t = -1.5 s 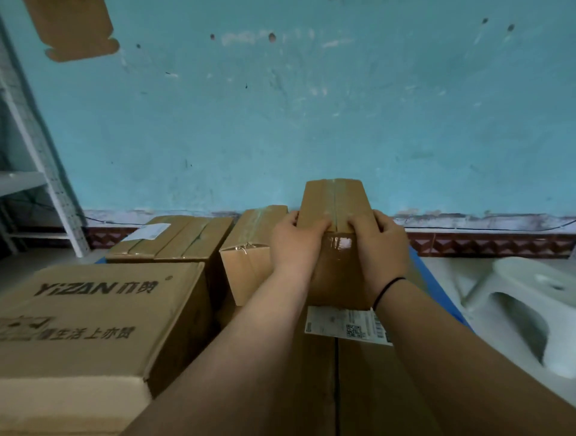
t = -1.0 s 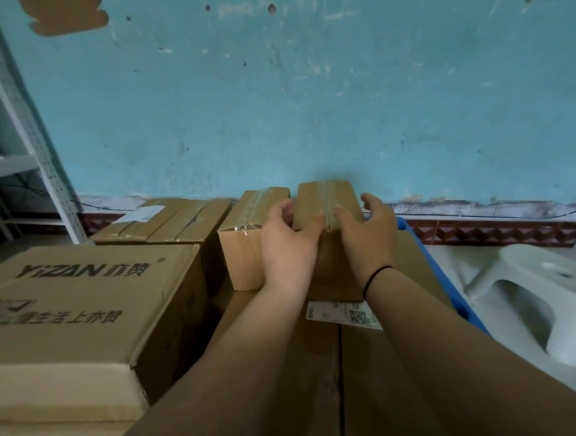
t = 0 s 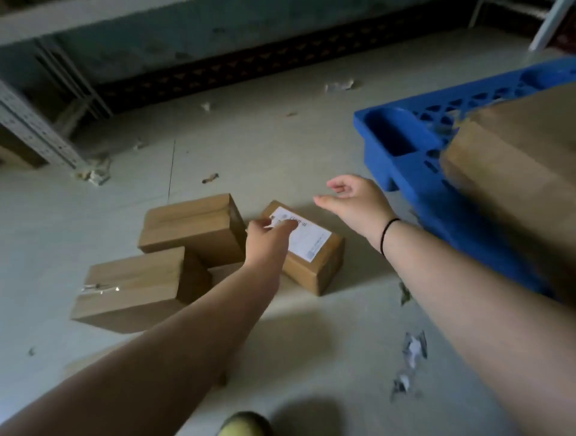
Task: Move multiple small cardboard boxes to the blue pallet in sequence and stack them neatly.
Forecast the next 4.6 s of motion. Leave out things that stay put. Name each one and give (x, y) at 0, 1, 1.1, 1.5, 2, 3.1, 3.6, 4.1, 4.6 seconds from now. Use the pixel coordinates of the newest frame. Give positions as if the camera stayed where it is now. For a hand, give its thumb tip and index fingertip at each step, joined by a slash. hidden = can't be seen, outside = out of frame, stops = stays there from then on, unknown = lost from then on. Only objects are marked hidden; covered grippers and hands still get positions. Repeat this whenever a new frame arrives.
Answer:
small cardboard box with white shipping label: (304, 246) (421, 30) outside hidden hidden hidden hidden hidden hidden
small plain taped cardboard box: (193, 229) (193, 229) (193, 229) (193, 229) (193, 229) (193, 229) (193, 229) (185, 226) (254, 188)
left hand: (293, 219)/(277, 217) (395, 27)/(374, 18) outside unknown
right hand: (311, 197)/(320, 184) (424, 20)/(457, 26) outside unknown

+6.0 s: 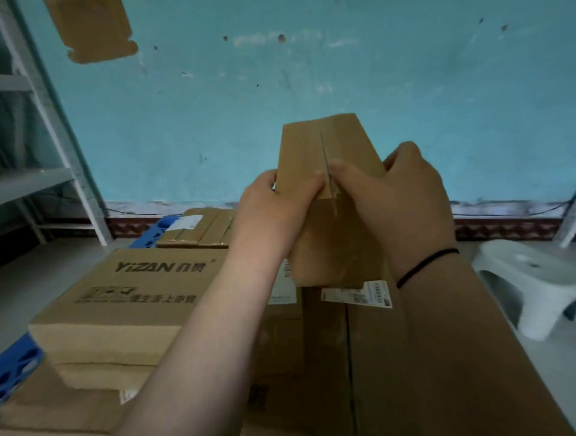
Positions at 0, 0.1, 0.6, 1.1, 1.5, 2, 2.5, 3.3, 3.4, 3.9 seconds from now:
small plain taped cardboard box: (331, 198) (348, 217) (359, 257) (345, 298) (336, 295) hidden hidden hidden hidden (327, 265)
left hand: (322, 167)/(311, 172) (342, 191)/(334, 195) (355, 250)/(331, 234) (343, 288)/(307, 269) (330, 279)/(301, 257) unknown
right hand: (336, 154)/(378, 155) (353, 177)/(391, 184) (364, 245)/(402, 248) (345, 291)/(375, 295) (336, 276)/(373, 252) unknown

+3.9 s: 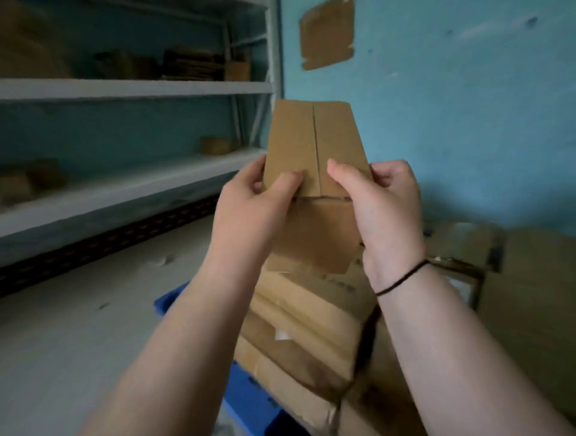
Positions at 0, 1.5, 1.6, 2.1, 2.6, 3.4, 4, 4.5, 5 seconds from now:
small plain taped cardboard box: (315, 184) outside outside hidden hidden hidden hidden hidden outside
small cardboard box with wrinkled clear tape: outside outside outside outside outside outside outside (106, 281) (434, 215)
left hand: (295, 165)/(301, 164) outside outside (311, 193)/(303, 181) outside outside outside (125, 260)/(127, 243) (415, 186)/(420, 192)
right hand: (324, 159)/(355, 168) outside outside (349, 197)/(362, 180) outside outside outside (144, 243)/(175, 238) (452, 176)/(485, 188)

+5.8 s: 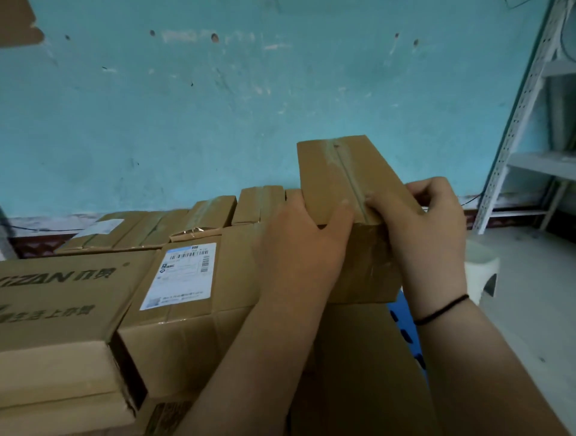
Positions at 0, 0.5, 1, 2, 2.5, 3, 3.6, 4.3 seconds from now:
small cardboard box with wrinkled clear tape: (353, 216) (383, 256) (345, 294) (268, 300) stops
large YiZAN printed cardboard box: (59, 328) (59, 328) (59, 328) (49, 328) (66, 321) (25, 327) stops
left hand: (349, 192)/(331, 192) (385, 238)/(346, 218) (349, 277)/(316, 259) outside outside (178, 282)/(162, 263) (190, 278)/(185, 259) (321, 278)/(311, 265)
right hand: (367, 189)/(390, 191) (400, 230)/(421, 224) (358, 274)/(376, 270) (74, 361)/(101, 303) (99, 342)/(121, 300) (201, 342)/(217, 264) (230, 309)/(250, 239) (308, 317)/(295, 255)

